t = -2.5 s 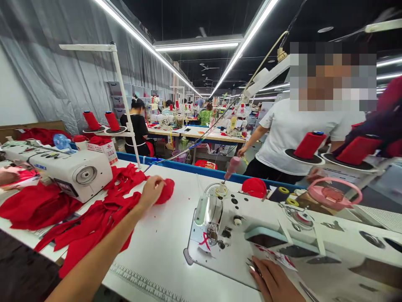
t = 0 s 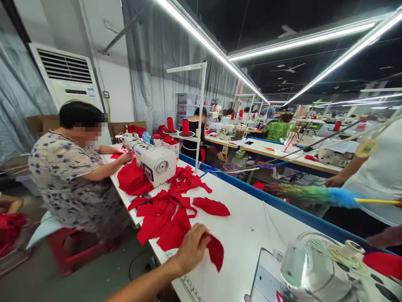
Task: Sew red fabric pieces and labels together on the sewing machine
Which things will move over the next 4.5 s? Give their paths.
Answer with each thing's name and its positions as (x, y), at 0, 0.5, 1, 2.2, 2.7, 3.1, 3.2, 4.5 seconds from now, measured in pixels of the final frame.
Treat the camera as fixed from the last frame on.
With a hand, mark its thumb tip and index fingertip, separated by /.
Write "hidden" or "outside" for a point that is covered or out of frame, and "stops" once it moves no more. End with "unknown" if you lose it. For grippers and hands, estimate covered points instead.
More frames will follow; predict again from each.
red fabric cup piece: (213, 250) (228, 289) outside outside outside outside outside outside
left hand: (204, 237)/(207, 239) (215, 269)/(219, 246) outside (273, 300)/outside (274, 300)/outside unknown

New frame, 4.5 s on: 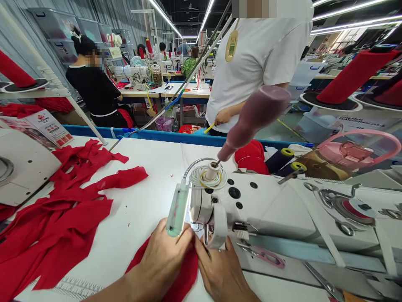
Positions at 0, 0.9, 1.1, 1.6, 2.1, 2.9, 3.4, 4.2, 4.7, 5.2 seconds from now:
red fabric cup piece: (166, 266) (165, 258) (165, 256) (165, 254) (165, 253) (164, 253) (159, 252) (156, 241) (156, 236) (156, 235)
right hand: (204, 252)/(193, 231) (209, 244)/(196, 225) (208, 244)/(196, 228) (211, 244)/(194, 224) (220, 240)/(212, 239) (219, 238)/(214, 245) (213, 238)/(209, 244) (197, 258)/(192, 240) stops

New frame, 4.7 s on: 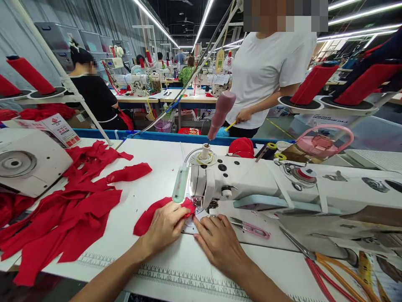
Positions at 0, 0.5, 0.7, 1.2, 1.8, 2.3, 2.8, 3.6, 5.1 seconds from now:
left hand: (183, 214)/(189, 216) (180, 216)/(192, 216) (180, 216)/(192, 217) (183, 223)/(189, 225) (177, 227)/(192, 222) (178, 226)/(192, 221) (178, 227)/(192, 219) (185, 230)/(195, 219) (178, 225)/(194, 217)
right hand: (197, 232)/(193, 219) (198, 232)/(192, 220) (198, 233)/(193, 221) (198, 235)/(193, 228) (198, 238)/(192, 229) (196, 239)/(191, 230) (197, 239)/(192, 232) (203, 222)/(193, 218) (204, 219)/(194, 207)

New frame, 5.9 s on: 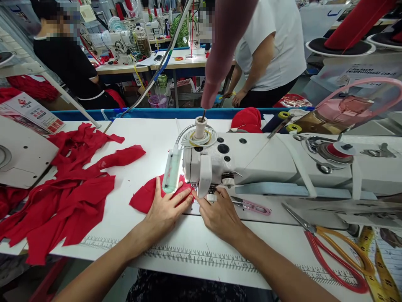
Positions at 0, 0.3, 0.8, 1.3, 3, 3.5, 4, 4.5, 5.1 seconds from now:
red fabric cup piece: (160, 195) (159, 194) (171, 179) (155, 182) stops
long red fabric band: hidden hidden hidden hidden (68, 204) hidden (170, 226) (174, 234) (179, 226)
left hand: (174, 204)/(194, 196) (172, 205)/(193, 195) (163, 177)/(171, 177) (183, 210)/(192, 203) (54, 168)/(50, 167) unknown
right hand: (203, 201)/(193, 193) (205, 202)/(193, 193) (206, 202)/(194, 198) (203, 211)/(194, 208) unknown

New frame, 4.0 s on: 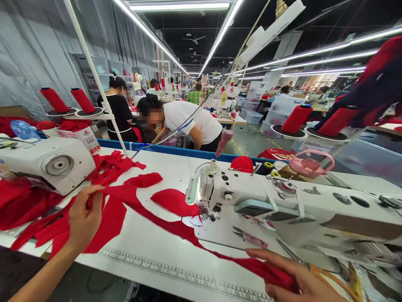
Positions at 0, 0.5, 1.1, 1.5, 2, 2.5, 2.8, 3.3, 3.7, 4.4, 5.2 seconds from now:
long red fabric band: (187, 234) (187, 246) (190, 243) (192, 243) (192, 237) (188, 233) (189, 236) (198, 225) stops
left hand: (102, 190)/(105, 187) (168, 239)/(178, 235) (183, 244)/(189, 239) (184, 235)/(185, 241) (186, 229)/(188, 223) (183, 227)/(185, 218) (183, 228)/(187, 222) (188, 220)/(194, 216) (182, 227)/(194, 228) unknown

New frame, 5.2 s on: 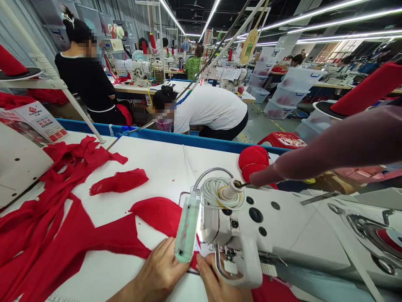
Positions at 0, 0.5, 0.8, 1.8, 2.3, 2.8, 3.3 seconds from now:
left hand: (182, 256)/(195, 251) (181, 255)/(194, 252) (183, 256)/(189, 258) (183, 256)/(186, 262) (181, 258)/(191, 255) (191, 268)/(196, 261) (192, 268)/(196, 262)

